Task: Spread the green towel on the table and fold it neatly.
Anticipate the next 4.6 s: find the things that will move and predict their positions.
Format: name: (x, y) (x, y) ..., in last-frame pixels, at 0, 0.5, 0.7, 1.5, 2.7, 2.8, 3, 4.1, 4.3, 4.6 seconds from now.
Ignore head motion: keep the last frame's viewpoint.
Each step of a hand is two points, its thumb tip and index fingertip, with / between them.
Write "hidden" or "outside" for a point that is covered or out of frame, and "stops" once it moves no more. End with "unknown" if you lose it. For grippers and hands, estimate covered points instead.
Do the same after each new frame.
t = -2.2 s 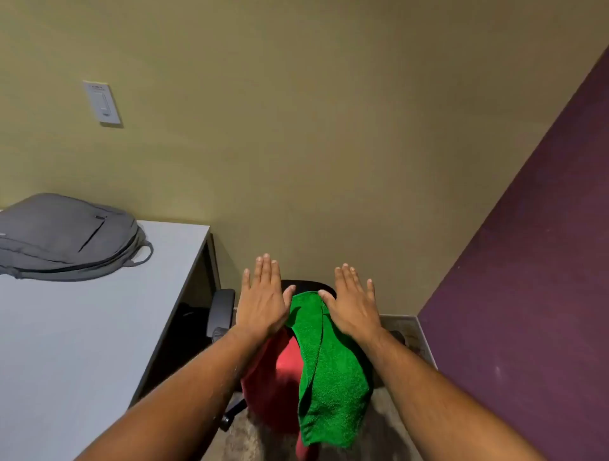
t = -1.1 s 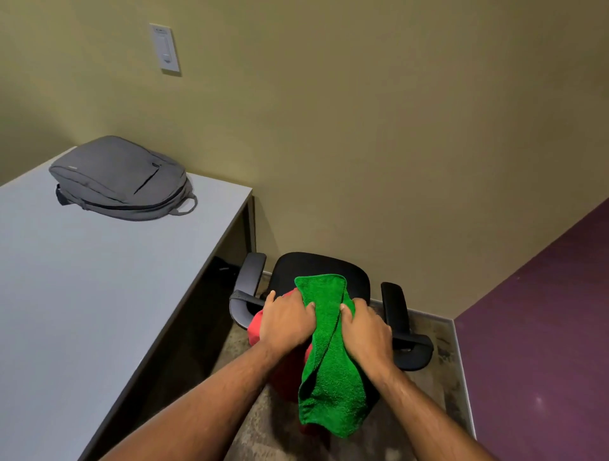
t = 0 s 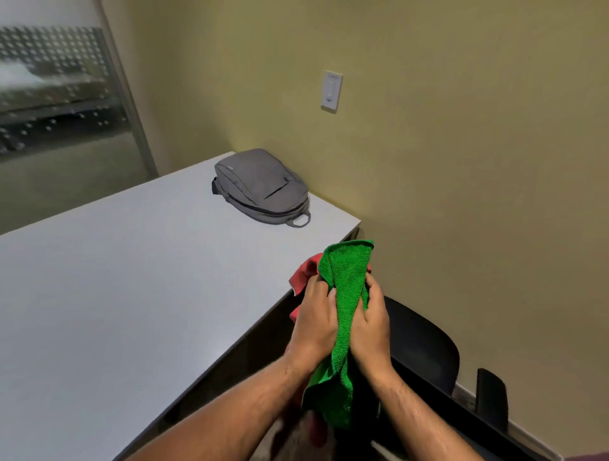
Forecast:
green towel: (344, 328) (214, 267) (161, 248) (2, 254) (79, 334) (78, 338) (84, 339) (75, 318) (79, 296) (84, 276)
red polo shirt: (301, 280) (159, 235) (101, 221) outside (76, 368) (79, 372) (85, 375) (90, 358) stops
left hand: (334, 287)/(340, 289) (205, 231)/(213, 235) (152, 215)/(161, 220) outside (44, 327)/(47, 324) (48, 329)/(51, 331) (45, 337)/(51, 341) (59, 284)/(69, 269) (59, 265)/(67, 268) (53, 273)/(62, 265)
right hand: (350, 291)/(357, 272) (238, 231)/(239, 209) (189, 211)/(187, 188) (12, 213)/(8, 189) (61, 314)/(48, 311) (67, 325)/(51, 314) (78, 332)/(68, 329) (62, 262)/(67, 274) (64, 226)/(67, 238) (103, 185)/(103, 197)

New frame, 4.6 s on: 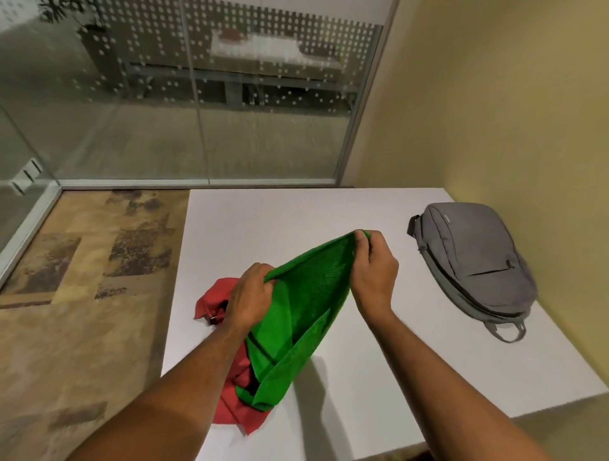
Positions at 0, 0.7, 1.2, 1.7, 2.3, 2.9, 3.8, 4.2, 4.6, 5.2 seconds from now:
green towel: (295, 316) (340, 290) (368, 215) (364, 232) (356, 308) (359, 318) stops
left hand: (268, 282)/(276, 276) (297, 251)/(293, 255) (311, 172)/(313, 172) (310, 245)/(315, 243) (309, 377)/(318, 374) (330, 379)/(333, 377) (353, 347)/(342, 323) (338, 344)/(320, 322) (353, 332)/(342, 310) (333, 306)/(316, 288)
right hand: (363, 234)/(354, 244) (433, 221)/(424, 230) (465, 178)/(459, 180) (454, 241)/(445, 234) (452, 346)/(436, 345) (433, 360)/(432, 363) (370, 338)/(372, 318) (408, 331)/(412, 314) (386, 318)/(386, 300) (378, 298)/(381, 282)

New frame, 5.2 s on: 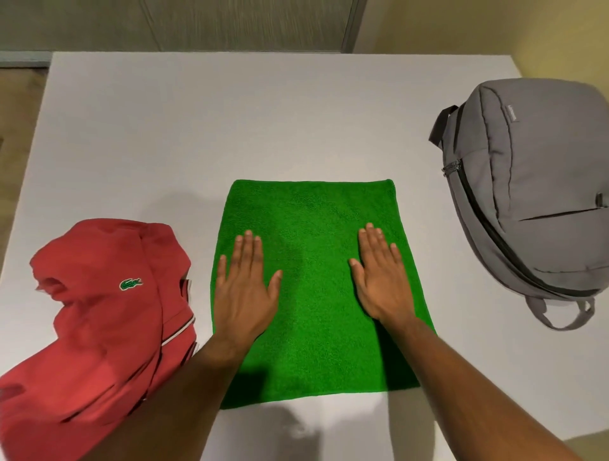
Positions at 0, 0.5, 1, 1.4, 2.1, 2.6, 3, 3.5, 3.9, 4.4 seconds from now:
green towel: (316, 285) (316, 285) (316, 285) (316, 285) (316, 285) (316, 285) (316, 285) (317, 279) (312, 237) (315, 259)
left hand: (276, 270)/(252, 239) (298, 245)/(281, 212) (286, 211)/(271, 182) (260, 199)/(247, 175) (217, 179)/(203, 163) (310, 230)/(296, 198) (261, 203)/(239, 176) (219, 195)/(227, 186) (211, 149)/(219, 132) (207, 235)/(217, 221)
right hand: (356, 258)/(366, 229) (348, 226)/(358, 201) (329, 204)/(340, 179) (356, 196)/(376, 176) (356, 197)/(376, 176) (347, 206)/(351, 186) (354, 193)/(367, 172) (385, 192)/(386, 189) (399, 163)/(398, 150) (413, 247)/(410, 229)

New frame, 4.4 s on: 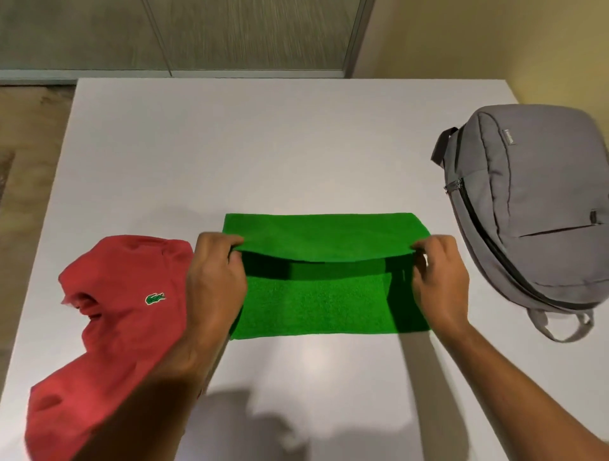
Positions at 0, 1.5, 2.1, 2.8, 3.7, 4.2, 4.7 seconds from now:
left hand: (228, 252)/(238, 239) (318, 288)/(313, 264) (271, 268)/(246, 243) (297, 261)/(283, 231) (273, 257)/(245, 231) (290, 278)/(263, 250) (278, 256)/(287, 253)
right hand: (420, 262)/(417, 246) (330, 286)/(329, 260) (386, 273)/(403, 248) (337, 256)/(345, 229) (406, 266)/(423, 260) (420, 278)/(424, 285) (329, 278)/(334, 273)

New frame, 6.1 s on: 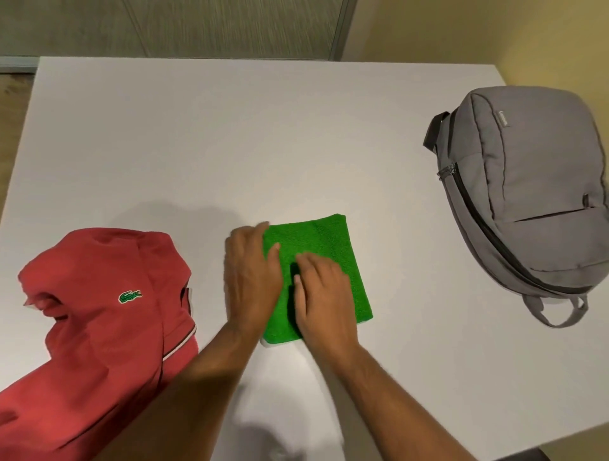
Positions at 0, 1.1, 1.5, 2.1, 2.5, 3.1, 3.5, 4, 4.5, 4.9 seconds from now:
green towel: (295, 271) (309, 277) (307, 278) (299, 264) (297, 265) (293, 270) (302, 272) (295, 272) stops
left hand: (272, 247)/(264, 226) (274, 248)/(271, 224) (267, 240)/(259, 230) (245, 268)/(264, 237) (245, 285)/(261, 269) (245, 277)/(256, 260) (284, 251)/(283, 232) (296, 264)/(280, 230) (286, 257)/(276, 230) (286, 257)/(275, 230)
right hand: (301, 276)/(300, 259) (336, 239)/(350, 208) (344, 243)/(345, 237) (344, 254)/(335, 239) (353, 274)/(331, 254) (334, 274)/(334, 260) (332, 282)/(331, 266) (287, 238)/(285, 226) (303, 255)/(314, 229) (303, 254)/(317, 229)

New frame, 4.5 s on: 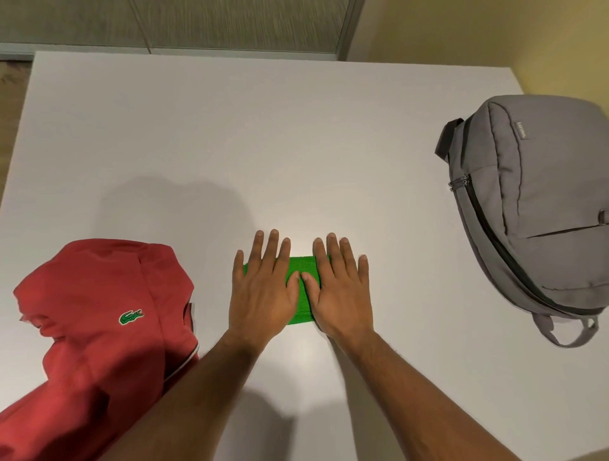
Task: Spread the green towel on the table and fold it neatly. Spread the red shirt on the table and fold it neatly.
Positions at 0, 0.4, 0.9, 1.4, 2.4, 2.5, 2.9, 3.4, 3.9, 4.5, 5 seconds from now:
green towel: (302, 285) (302, 285) (297, 289) (336, 303) (497, 368) (511, 373) (531, 368) (536, 366) (531, 367) stops
left hand: (292, 271)/(282, 242) (292, 271)/(281, 242) (289, 291)/(281, 255) (321, 316)/(323, 282) (489, 380)/(495, 343) (506, 381)/(514, 344) (523, 373)/(540, 341) (525, 369)/(540, 339) (490, 369)/(489, 332) (334, 336)/(331, 296) (203, 350)/(191, 309)
right hand: (310, 270)/(321, 241) (310, 270)/(324, 242) (305, 290)/(309, 259) (339, 316)/(354, 282) (495, 385)/(523, 369) (509, 387)/(536, 373) (532, 381)/(557, 370) (533, 379)/(559, 368) (539, 381)/(566, 369) (392, 342)/(403, 315) (245, 347)/(258, 330)

